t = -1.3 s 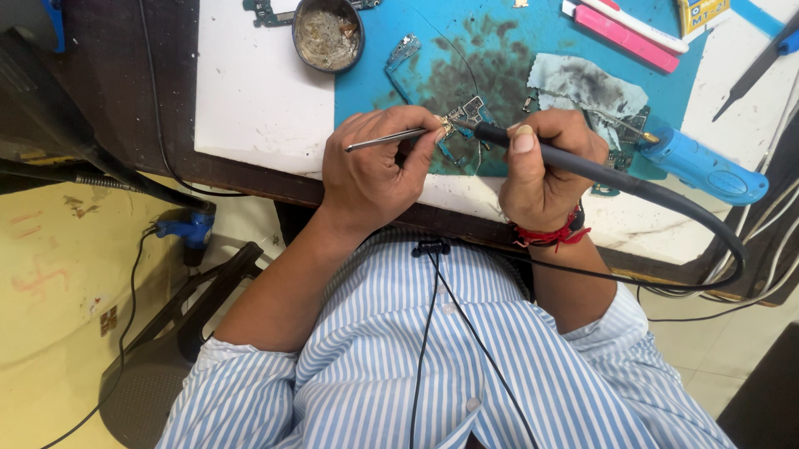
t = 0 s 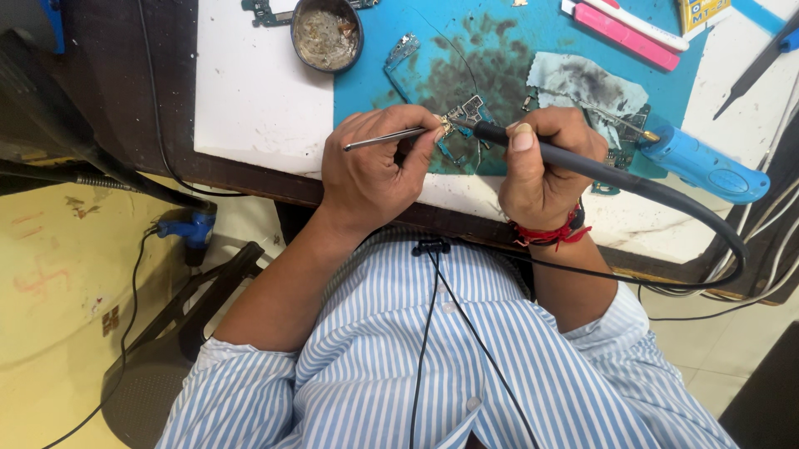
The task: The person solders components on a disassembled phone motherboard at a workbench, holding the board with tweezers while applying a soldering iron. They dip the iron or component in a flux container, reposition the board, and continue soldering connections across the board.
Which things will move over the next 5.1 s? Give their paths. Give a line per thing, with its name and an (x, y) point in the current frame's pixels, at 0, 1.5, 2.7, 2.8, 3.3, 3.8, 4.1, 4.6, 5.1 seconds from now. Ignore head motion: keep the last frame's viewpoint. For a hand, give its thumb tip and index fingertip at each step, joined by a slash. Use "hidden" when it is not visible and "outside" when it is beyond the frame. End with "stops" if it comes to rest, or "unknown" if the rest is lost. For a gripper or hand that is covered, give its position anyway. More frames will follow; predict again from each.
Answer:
dark grey soldering iron: (543, 152) (544, 155) (544, 156) (544, 156) (544, 156) (546, 158) (544, 160) (549, 139) (475, 114)
metal tweezers: (390, 137) (390, 139) (390, 138) (390, 138) (390, 138) (390, 139) (388, 141) (381, 130) (335, 97)
teal phone motherboard with a narrow arm: (453, 121) (454, 121) (453, 121) (453, 121) (453, 121) (453, 122) (450, 124) (441, 122) (379, 112)
right hand: (524, 126)/(524, 135) (525, 129)/(523, 139) (527, 130)/(525, 141) (527, 130)/(525, 141) (527, 130)/(525, 140) (527, 131)/(524, 142) (525, 133)/(523, 144) (526, 122)/(527, 101) (452, 131)/(462, 83)

